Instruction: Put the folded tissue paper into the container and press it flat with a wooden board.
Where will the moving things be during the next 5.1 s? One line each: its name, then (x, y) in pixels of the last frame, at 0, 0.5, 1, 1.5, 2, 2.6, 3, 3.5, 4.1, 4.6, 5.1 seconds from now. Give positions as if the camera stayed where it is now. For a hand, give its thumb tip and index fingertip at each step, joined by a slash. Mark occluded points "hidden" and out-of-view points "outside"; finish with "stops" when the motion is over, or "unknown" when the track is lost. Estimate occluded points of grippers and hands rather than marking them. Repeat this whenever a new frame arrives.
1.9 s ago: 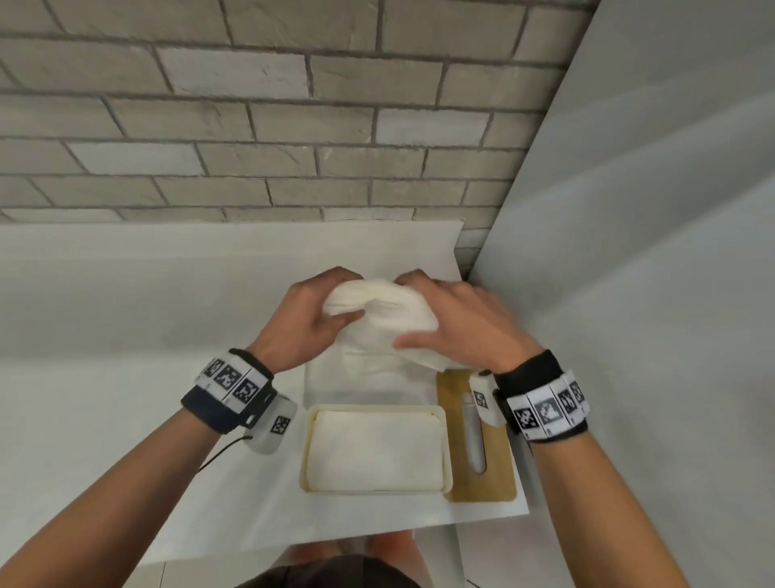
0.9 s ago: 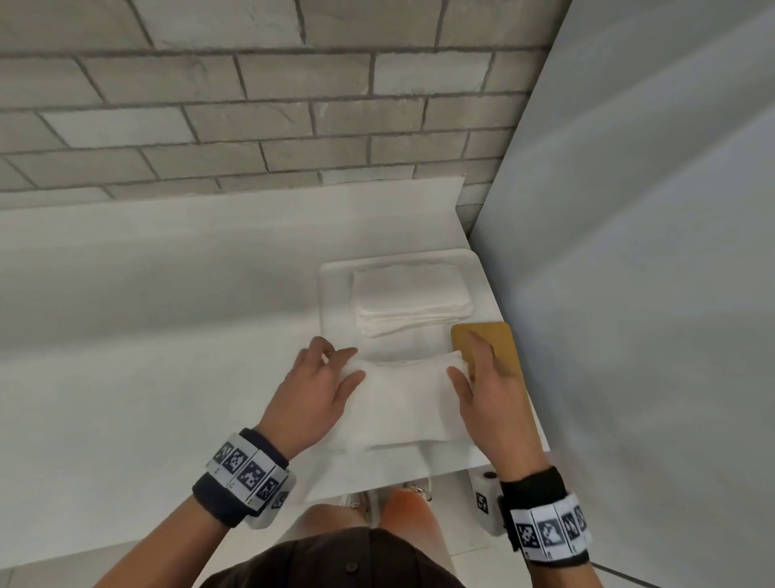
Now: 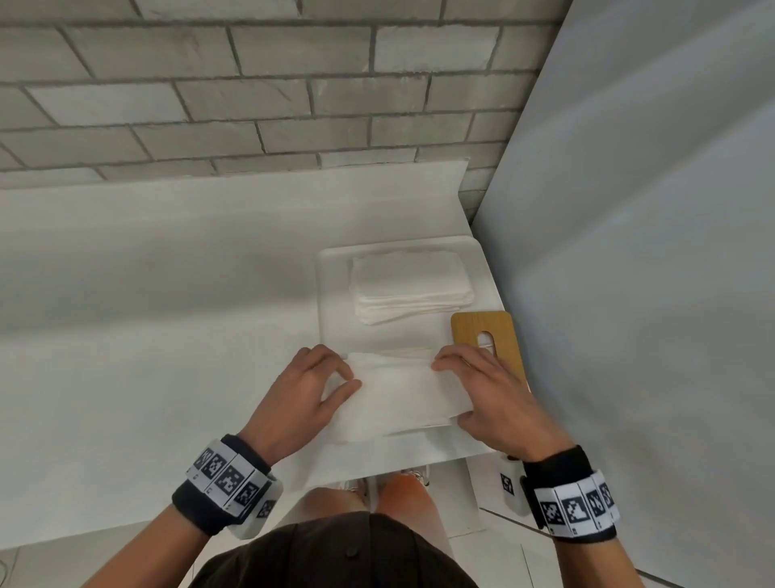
folded white tissue bunch: (411, 276) (411, 276) (411, 276) (411, 276) (411, 276) (404, 293) (409, 270) (398, 389) (396, 394) (400, 393) (405, 386)
left hand: (358, 384)/(352, 382) (376, 418)/(392, 385) (370, 394)/(410, 384) (357, 421)/(386, 376) (399, 297)/(393, 277) (386, 283)/(384, 280) (391, 264)/(392, 236) (329, 399)/(355, 396) (345, 407)/(370, 397) (361, 412)/(395, 386) (344, 401)/(399, 381)
right hand: (467, 417)/(434, 369) (404, 408)/(398, 366) (433, 401)/(395, 353) (431, 410)/(400, 354) (451, 281)/(442, 268) (412, 300)/(413, 276) (443, 251)/(430, 239) (459, 421)/(434, 401) (476, 413)/(445, 385) (431, 407)/(402, 368) (454, 391)/(413, 368)

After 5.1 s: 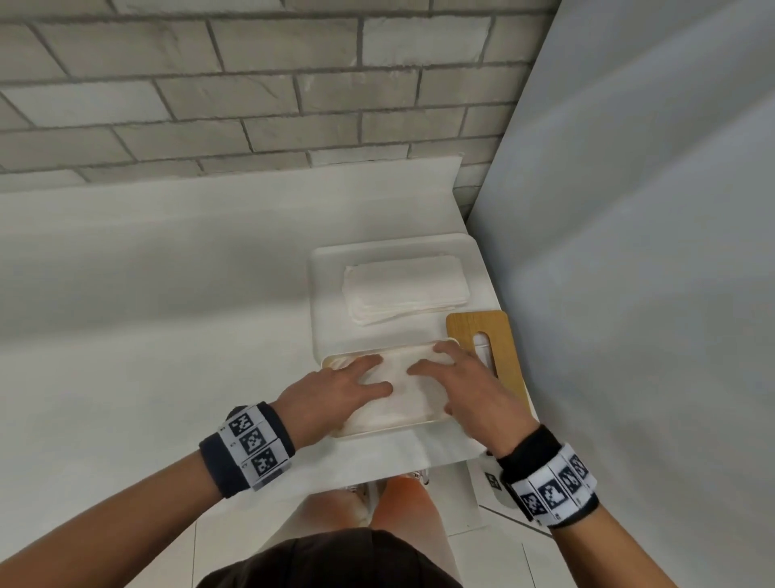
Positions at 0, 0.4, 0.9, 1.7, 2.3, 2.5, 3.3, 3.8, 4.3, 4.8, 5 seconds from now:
folded white tissue bunch: (398, 392) (398, 390) (412, 385) (381, 391) (381, 391) (381, 391) (381, 391) (381, 391) (381, 391) (371, 395) (373, 395)
slotted wooden lid: (488, 355) (488, 355) (488, 365) (386, 386) (396, 390) (400, 395) (395, 384) (401, 382) stops
left hand: (336, 407)/(392, 386) (355, 438)/(391, 392) (382, 398)/(453, 390) (335, 403)/(316, 336) (370, 449)/(365, 347) (369, 451)/(371, 351) (406, 403)/(374, 343) (411, 429)/(373, 349) (404, 427)/(369, 347) (405, 429)/(372, 347) (407, 435)/(373, 348)
right hand: (449, 395)/(407, 371) (430, 390)/(407, 371) (461, 377)/(480, 355) (361, 436)/(352, 384) (430, 440)/(420, 332) (434, 448)/(423, 341) (415, 360)/(426, 320) (424, 377)/(433, 364) (400, 384)/(404, 389) (401, 391)/(406, 397) (400, 386)/(413, 391)

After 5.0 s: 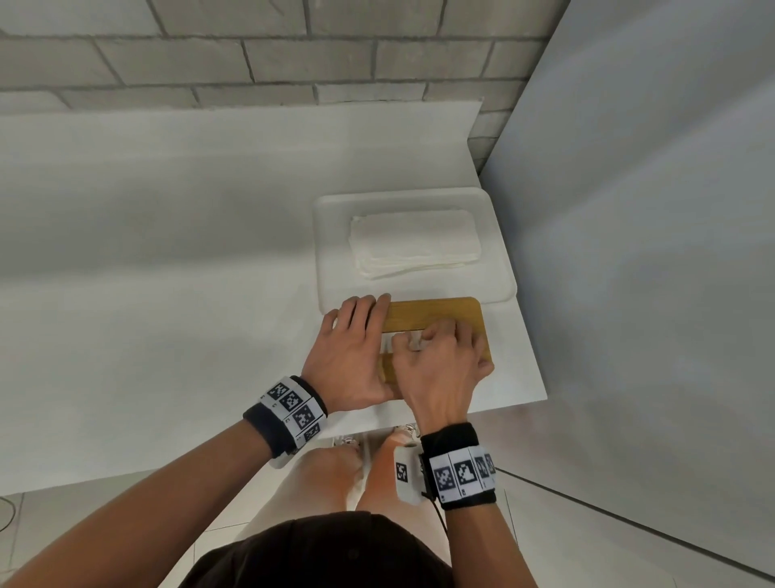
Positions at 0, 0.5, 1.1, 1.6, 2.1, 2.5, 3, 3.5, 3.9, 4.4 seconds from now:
folded white tissue bunch: (392, 342) (396, 341) (399, 345) (403, 354) (419, 349) (430, 349) (432, 351) (441, 344) (440, 347) (436, 342)
left hand: (417, 386)/(383, 301) (412, 381)/(381, 299) (414, 383)/(381, 298) (422, 384)/(383, 299) (419, 383)/(394, 299) (420, 346)/(412, 337) (398, 346)/(390, 336) (397, 350)/(402, 321) (385, 332)/(368, 341) (391, 330)/(391, 324)
right hand: (410, 339)/(423, 344) (410, 336)/(428, 347) (412, 334)/(424, 345) (428, 363)/(412, 335) (441, 339)/(452, 336) (428, 337)/(437, 332) (430, 335)/(445, 331) (466, 326)/(481, 329) (469, 323)/(488, 336) (456, 330)/(447, 317)

